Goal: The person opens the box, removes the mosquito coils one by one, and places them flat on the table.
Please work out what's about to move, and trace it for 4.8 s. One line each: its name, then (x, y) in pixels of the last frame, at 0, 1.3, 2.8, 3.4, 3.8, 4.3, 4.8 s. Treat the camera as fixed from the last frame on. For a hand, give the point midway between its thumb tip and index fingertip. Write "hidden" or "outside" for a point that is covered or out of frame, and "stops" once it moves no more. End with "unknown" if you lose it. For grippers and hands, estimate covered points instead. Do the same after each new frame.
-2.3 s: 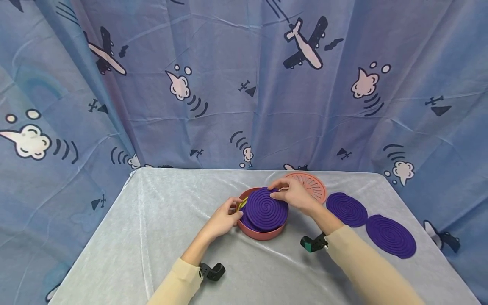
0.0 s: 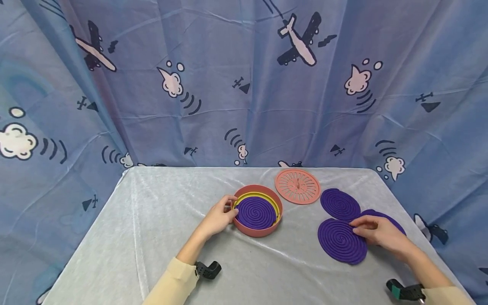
left hand: (246, 204) (246, 204) (245, 203) (250, 192) (267, 190) (272, 193) (272, 195)
right hand: (359, 227) (301, 204) (284, 202) stops

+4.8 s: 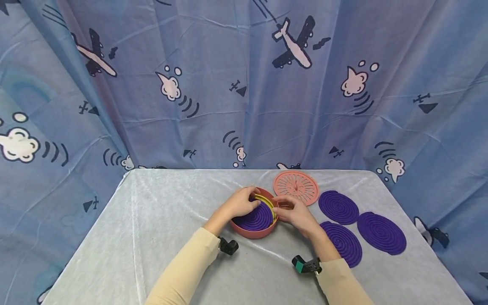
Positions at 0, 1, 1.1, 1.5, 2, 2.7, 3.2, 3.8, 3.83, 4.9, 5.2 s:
purple mosquito coil: (253, 214) (253, 214) (253, 214) (252, 212) (250, 211) (228, 197) (200, 201) (176, 206) (175, 206) (160, 208) (160, 208)
left hand: (269, 197) (268, 197) (267, 197) (266, 200) (263, 196) (240, 181) (211, 185) (183, 191) (182, 192) (167, 192) (182, 190)

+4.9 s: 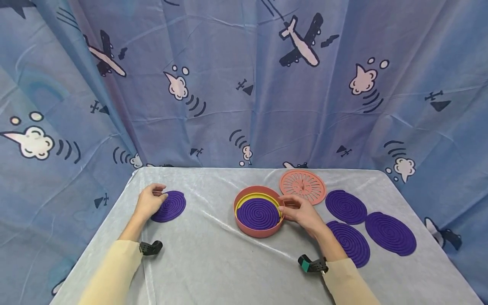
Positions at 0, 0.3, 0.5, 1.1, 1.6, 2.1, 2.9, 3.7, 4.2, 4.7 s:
left hand: (175, 190) (189, 188) (200, 188) (228, 189) (253, 191) (271, 193) (275, 199) (273, 198) (272, 199) (270, 190)

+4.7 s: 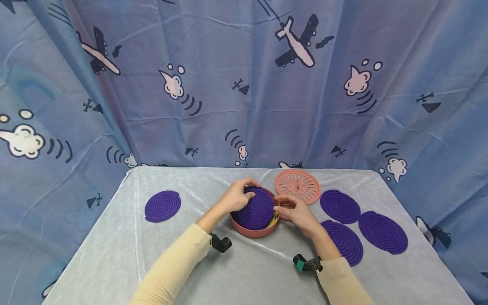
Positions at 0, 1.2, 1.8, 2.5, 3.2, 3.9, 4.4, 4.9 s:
purple mosquito coil: (253, 208) (223, 193) (204, 199) (205, 205) stops
left hand: (265, 190) (232, 176) (210, 183) (211, 190) (215, 186) (238, 188) (257, 190) (266, 194)

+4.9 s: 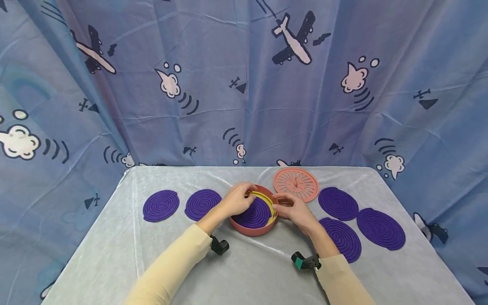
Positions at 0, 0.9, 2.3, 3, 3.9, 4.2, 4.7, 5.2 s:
purple mosquito coil: (251, 212) (251, 212) (252, 209) (237, 197) (184, 211) (174, 220) (170, 231) (169, 235)
left hand: (264, 192) (268, 197) (267, 194) (249, 178) (196, 192) (185, 202) (179, 213) (177, 219)

